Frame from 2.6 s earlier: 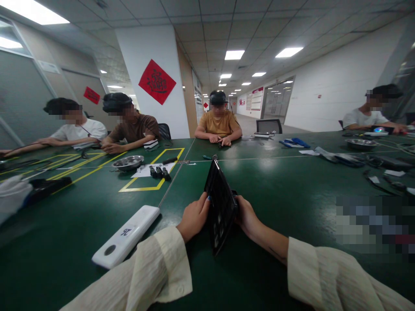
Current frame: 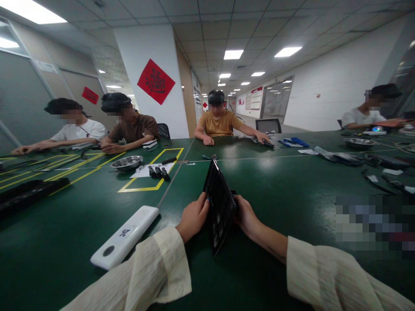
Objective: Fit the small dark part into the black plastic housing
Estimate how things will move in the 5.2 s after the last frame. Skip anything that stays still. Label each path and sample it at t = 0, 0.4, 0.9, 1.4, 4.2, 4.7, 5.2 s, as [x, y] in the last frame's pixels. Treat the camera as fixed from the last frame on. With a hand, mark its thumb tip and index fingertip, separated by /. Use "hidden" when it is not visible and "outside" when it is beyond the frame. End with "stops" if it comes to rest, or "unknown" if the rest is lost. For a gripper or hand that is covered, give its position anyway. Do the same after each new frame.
black plastic housing: [220, 206] [220, 206] [220, 206] [220, 206] [218, 220] [221, 224] [221, 229]
small dark part with clear wrapping: [234, 199] [234, 199] [234, 199] [234, 199] [232, 192] [230, 192] [225, 197]
left hand: [207, 201]/[208, 201] [207, 201]/[208, 198] [210, 200]/[210, 211] [209, 200]/[209, 207] [195, 202]/[194, 200] [191, 190]/[186, 182] [197, 197]/[196, 190]
right hand: [233, 197]/[230, 202] [233, 196]/[231, 202] [233, 197]/[230, 202] [233, 197]/[230, 203] [226, 199]/[232, 181] [225, 202]/[228, 183] [217, 224]/[213, 212]

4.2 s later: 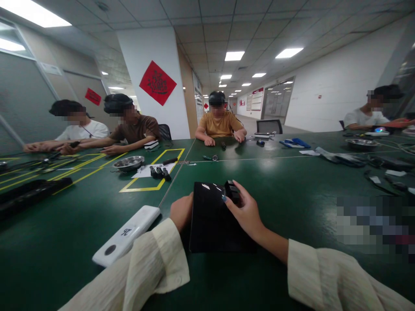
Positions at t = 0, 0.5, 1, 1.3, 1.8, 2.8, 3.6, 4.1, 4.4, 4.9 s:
black plastic housing: [218, 219] [220, 223] [219, 229] [224, 224] [230, 224] [279, 195] [302, 186] [311, 184] stops
small dark part with clear wrapping: [232, 192] [231, 192] [226, 197] [226, 197] [226, 197] [226, 197] [226, 197] [226, 197] [226, 197] [320, 169]
left hand: [196, 202]/[195, 200] [191, 190]/[187, 182] [198, 197]/[197, 190] [199, 198]/[199, 194] [200, 198]/[201, 196] [200, 198]/[201, 196] [203, 192]/[203, 196] [203, 194]/[204, 200] [205, 194]/[204, 201] [206, 196]/[205, 203]
right hand: [226, 199]/[233, 181] [225, 202]/[229, 183] [217, 224]/[214, 211] [200, 306]/[186, 266] [202, 272]/[196, 250] [249, 201]/[241, 192] [276, 190]/[267, 182] [287, 186]/[279, 180] [287, 184]/[284, 179] [299, 169]/[308, 159]

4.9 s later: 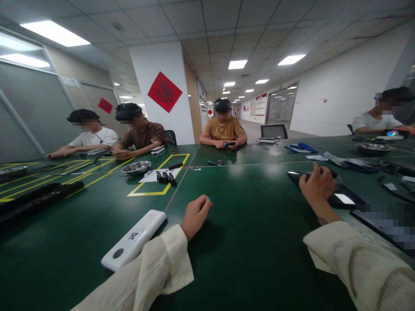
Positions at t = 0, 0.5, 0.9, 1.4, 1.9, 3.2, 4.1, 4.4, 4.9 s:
small dark part with clear wrapping: [329, 175] [327, 174] [326, 173] [327, 173] [327, 174] [235, 188] [202, 214] stops
left hand: [211, 201]/[211, 208] [214, 203]/[213, 210] [216, 206]/[215, 213] [218, 208]/[217, 216] [219, 210]/[218, 217] [219, 219]/[222, 220] [231, 241]/[233, 240] stops
right hand: [306, 175]/[316, 164] [318, 175]/[338, 173] [325, 178]/[330, 182] [324, 179]/[331, 183] [324, 178]/[331, 183] [245, 192]/[240, 187] [285, 178]/[290, 168] [302, 183]/[322, 176] [300, 185]/[325, 177]

